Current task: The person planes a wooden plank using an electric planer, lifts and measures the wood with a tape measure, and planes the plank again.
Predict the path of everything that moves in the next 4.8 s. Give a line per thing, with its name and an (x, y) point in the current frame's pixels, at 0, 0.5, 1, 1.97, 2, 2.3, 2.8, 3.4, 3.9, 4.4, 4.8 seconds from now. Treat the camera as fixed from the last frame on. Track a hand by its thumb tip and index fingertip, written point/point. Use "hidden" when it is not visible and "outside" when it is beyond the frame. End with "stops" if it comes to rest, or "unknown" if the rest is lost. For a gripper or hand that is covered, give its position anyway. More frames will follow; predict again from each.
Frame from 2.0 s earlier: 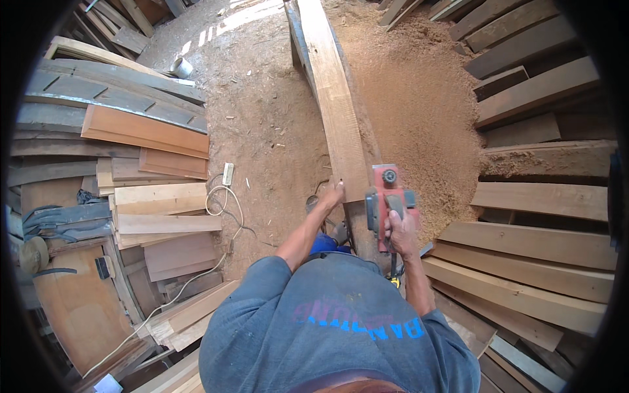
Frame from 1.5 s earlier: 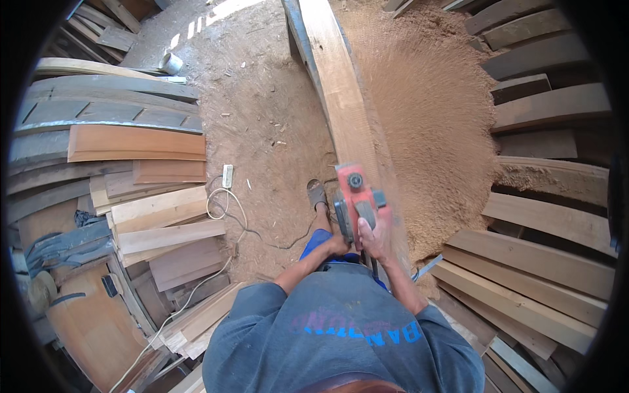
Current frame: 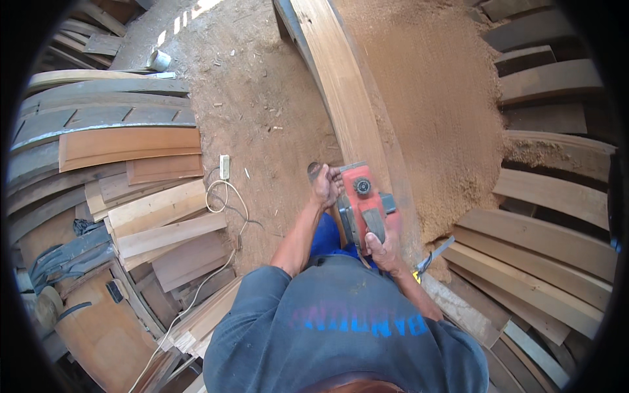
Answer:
red and grey electric planer: (367, 210) (325, 73) (302, 8) (335, 45) (332, 38) (336, 72) (362, 193) (343, 65) (360, 188) (364, 185) (370, 162)
left hand: (325, 163)/(346, 168) (352, 217)/(359, 215) (325, 193)/(327, 188) (332, 150)/(332, 143) (337, 152)/(332, 140) (332, 148)/(331, 141) (313, 145)/(335, 148) (298, 121)/(295, 113) (348, 152)/(338, 145) (324, 116)/(316, 102) (314, 138)/(322, 137)
right hand: (368, 232)/(366, 222) (323, 64)/(324, 80) outside (331, 29)/(333, 47) (329, 21)/(331, 39) (337, 59)/(338, 73) (359, 214)/(362, 202) (331, 56)/(335, 64) (355, 193)/(353, 176) (369, 200)/(365, 197) (369, 170)/(377, 152)

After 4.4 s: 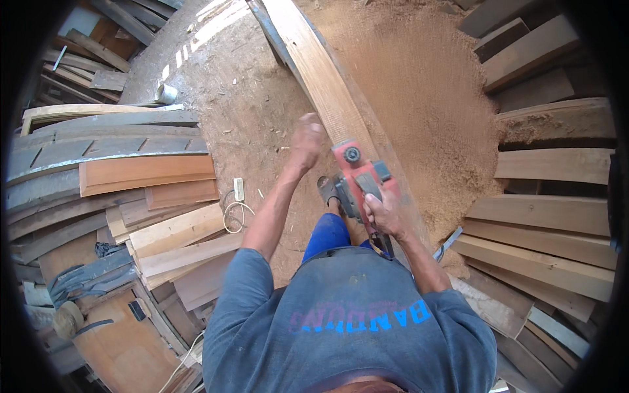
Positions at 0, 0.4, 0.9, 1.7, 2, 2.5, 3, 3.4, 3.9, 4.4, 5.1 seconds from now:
red and grey electric planer: (362, 185) (366, 164) (314, 44) (374, 154) (318, 52) (335, 80) (384, 187) (326, 50) (314, 56) (378, 209) (345, 117)
left hand: (319, 128)/(312, 116) (315, 150)/(324, 150) (344, 156)/(332, 145) (321, 153)/(330, 143) (336, 161)/(339, 161) (338, 160)/(332, 157) (329, 153)/(337, 158) (337, 164)/(340, 165) (340, 160)/(335, 158) (325, 169)/(346, 172) (315, 151)/(314, 143)
right hand: (367, 197)/(365, 197) (364, 170)/(372, 154) (303, 27)/(311, 43) (370, 164)/(380, 144) (309, 34)/(317, 49) (326, 68)/(333, 80) (385, 201)/(387, 188) (312, 33)/(321, 51) (306, 32)/(308, 38) (379, 230)/(381, 207) (335, 118)/(341, 115)

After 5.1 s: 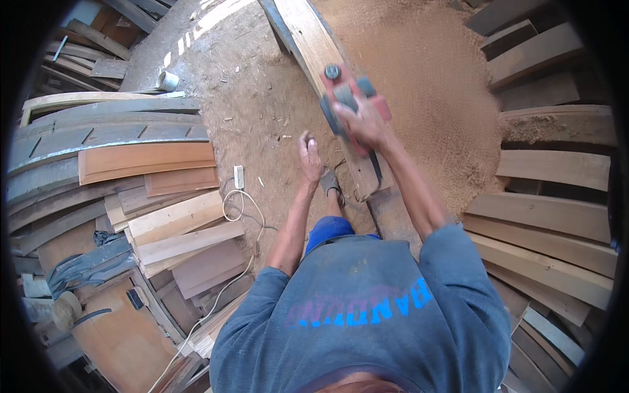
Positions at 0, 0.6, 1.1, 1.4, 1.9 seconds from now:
red and grey electric planer: (350, 106) (369, 194) (367, 180) (348, 138) (292, 13)
left hand: (319, 139)/(317, 131) (360, 159)/(352, 153) (334, 176)/(331, 171) (374, 246)/(377, 234) (341, 181)/(336, 174)
right hand: (341, 106)/(347, 104) (365, 199)/(365, 186) (365, 192)/(367, 195) (347, 147)/(349, 145) outside/(294, 6)

